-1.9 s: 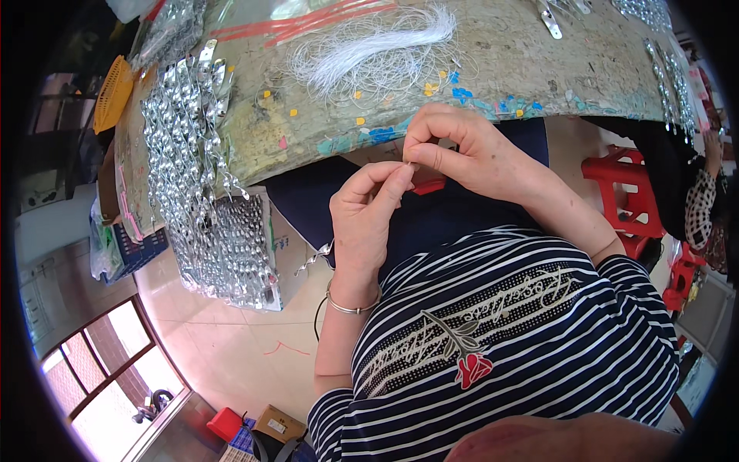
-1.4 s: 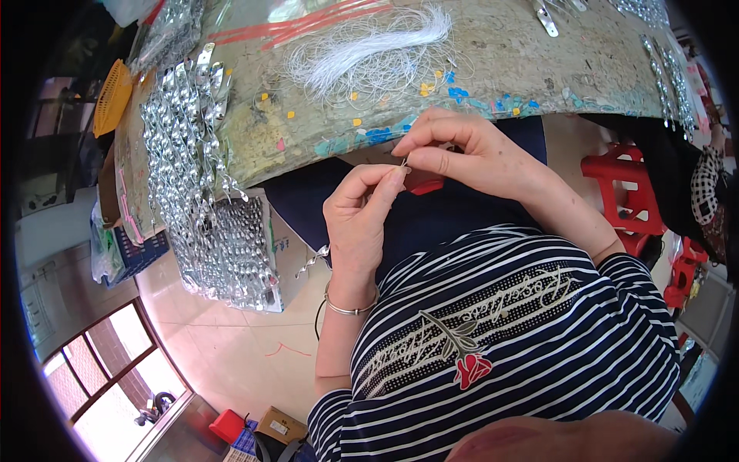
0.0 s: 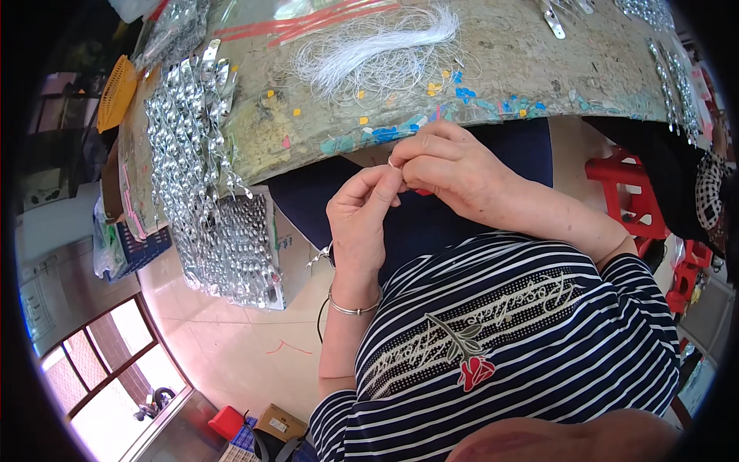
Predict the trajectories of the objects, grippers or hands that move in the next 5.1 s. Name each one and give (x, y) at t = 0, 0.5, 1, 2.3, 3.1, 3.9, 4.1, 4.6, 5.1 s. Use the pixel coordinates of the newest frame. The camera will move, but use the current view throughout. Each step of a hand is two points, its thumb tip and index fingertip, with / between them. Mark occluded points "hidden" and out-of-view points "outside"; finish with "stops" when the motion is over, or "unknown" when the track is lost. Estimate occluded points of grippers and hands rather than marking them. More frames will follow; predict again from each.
thin silver string: (393, 165) (399, 165) (405, 174) (396, 166) (399, 174) (404, 170) (405, 168) (430, 152) (434, 164)
left hand: (393, 177)/(400, 171) (398, 177)/(399, 173) (402, 179)/(403, 174) (393, 177)/(396, 172) (399, 184)/(399, 179) (404, 183)/(403, 173) (401, 181)/(402, 170) (402, 198)/(402, 190) (416, 206)/(420, 198)
right hand: (420, 184)/(413, 182) (415, 164)/(421, 164) (408, 164)/(403, 163) (411, 168)/(413, 167) (413, 175)/(416, 174) (407, 163)/(408, 172) (408, 159)/(408, 169) (469, 74)/(472, 87) (461, 76)/(461, 91)

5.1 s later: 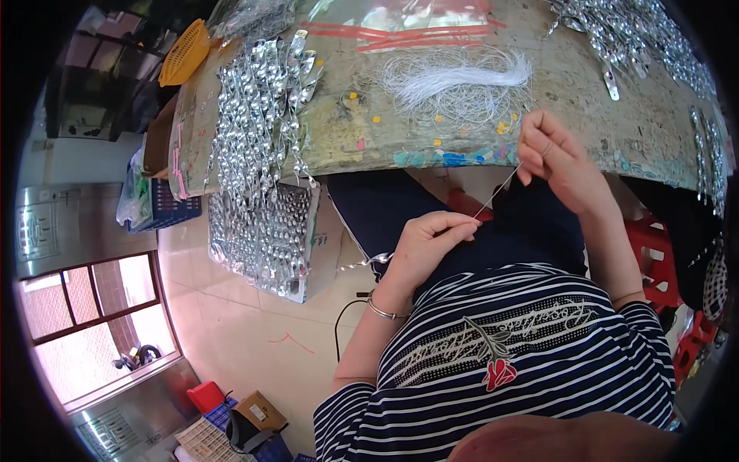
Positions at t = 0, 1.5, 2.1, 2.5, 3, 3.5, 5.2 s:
twisted silver metal strip: (381, 258) (222, 199) hidden hidden hidden hidden hidden
twisted silver metal strip: (604, 64) (604, 64) (592, 44) (585, 45) (511, 181) (485, 198) (446, 189)
left hand: (468, 229)/(472, 223) (228, 170)/(221, 153) (314, 182)/(313, 167) (373, 185)/(378, 175) (476, 193)/(467, 155) (467, 210)/(471, 209) (447, 199)/(441, 165)
right hand: (533, 123)/(530, 136) (519, 121)/(505, 124) (609, 88)/(615, 85) (616, 87)/(614, 87) (529, 157)/(520, 160) (549, 112)/(549, 108) (480, 183)/(480, 179)

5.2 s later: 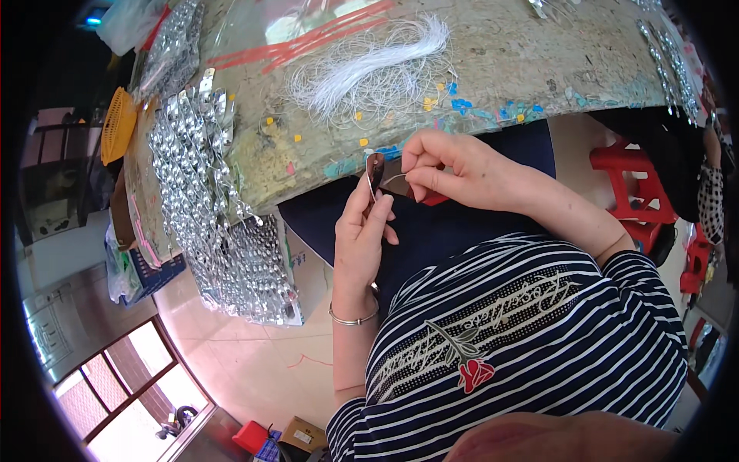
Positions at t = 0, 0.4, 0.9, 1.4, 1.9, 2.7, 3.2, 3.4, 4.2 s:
twisted silver metal strip: (373, 199) (367, 202) (368, 203) (368, 205) (369, 206) (374, 205) (384, 215) (374, 212) (386, 222)
thin silver string: (396, 176) (388, 168) (389, 164) (391, 162) (392, 164) (391, 166) (395, 170) (397, 175) (388, 185)
left hand: (390, 199)/(375, 164) (388, 201)/(370, 167) (388, 203)/(373, 169) (388, 201)/(373, 169) (388, 203)/(372, 169) (393, 204)/(378, 172) (405, 210)/(389, 170) (392, 209)/(377, 171) (396, 219)/(387, 184)
right hand: (415, 176)/(414, 170) (406, 173)/(406, 164) (407, 171)/(406, 163) (409, 168)/(408, 160) (410, 169)/(410, 164) (409, 172)/(408, 167) (404, 177)/(407, 165) (413, 181)/(413, 162) (400, 191)/(396, 182)

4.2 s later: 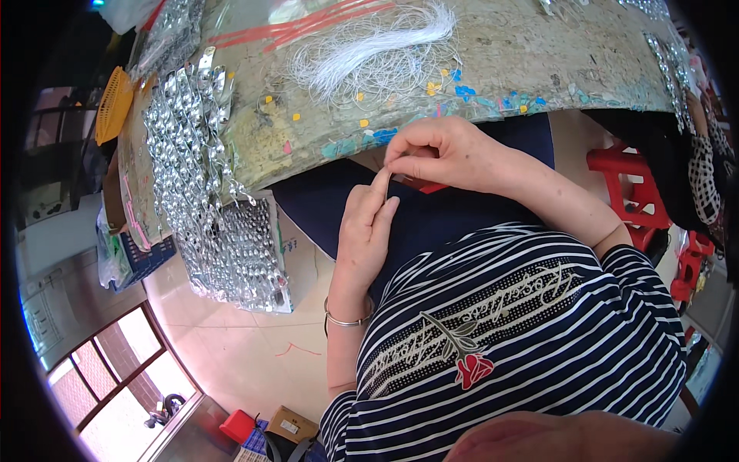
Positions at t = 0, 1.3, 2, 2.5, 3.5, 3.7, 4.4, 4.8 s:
twisted silver metal strip: (387, 201) (327, 250) (325, 256) (329, 257) stops
thin silver string: (387, 167) (402, 164) (419, 155) (404, 160) (410, 173) (410, 172) stops
left hand: (394, 204)/(386, 168) (401, 174)/(406, 171) (392, 181)/(399, 174) (402, 170)/(409, 160) (413, 185)/(419, 174) (409, 182)/(414, 173) (403, 181)/(406, 173) (398, 181)/(404, 175)
right hand: (400, 174)/(396, 165) (402, 150)/(400, 158) (443, 123)/(442, 124) (418, 155)/(412, 149) (414, 163)/(411, 167) (414, 162)/(416, 169) (419, 158)/(404, 163) (415, 154)/(402, 157)

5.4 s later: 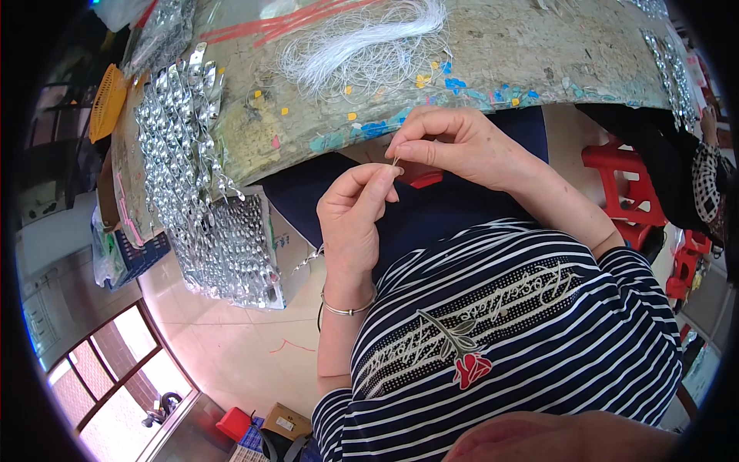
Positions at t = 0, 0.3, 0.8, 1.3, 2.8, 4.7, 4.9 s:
thin silver string: (396, 161) (396, 162) (395, 161) (391, 164) (378, 157) stops
right hand: (403, 152)/(394, 156) (403, 151)/(396, 157) (401, 151)/(401, 161) (402, 158)/(394, 161) (403, 168)/(399, 165) (399, 161)/(402, 158) (397, 163)/(400, 161)

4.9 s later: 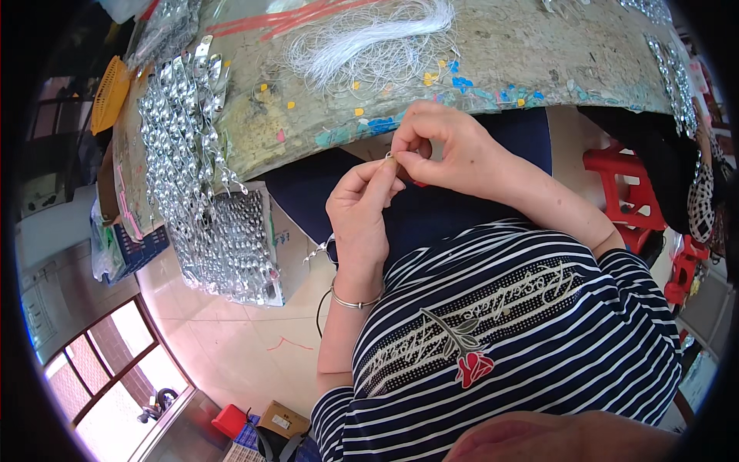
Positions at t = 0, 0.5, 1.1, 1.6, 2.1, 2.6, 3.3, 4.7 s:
twisted silver metal strip: (324, 245) (326, 243) (324, 243) (326, 246) (326, 245) (325, 246) (386, 204) (170, 211)
thin silver string: (389, 155) (389, 157) (394, 157) (392, 162) (399, 158) (412, 165) (470, 102) hidden
left hand: (387, 165)/(392, 161) (390, 167)/(390, 162) (393, 169)/(392, 162) (392, 168)/(390, 160) (392, 168)/(388, 161) (399, 181)/(400, 174) (379, 229)/(379, 216) (171, 191)/(154, 177)
right hand: (404, 158)/(408, 156) (404, 157)/(401, 158) (400, 153)/(403, 159) (400, 157)/(403, 163) (402, 144)/(400, 157) (418, 120)/(424, 133) (500, 39)/(494, 47) (478, 48)/(470, 53)

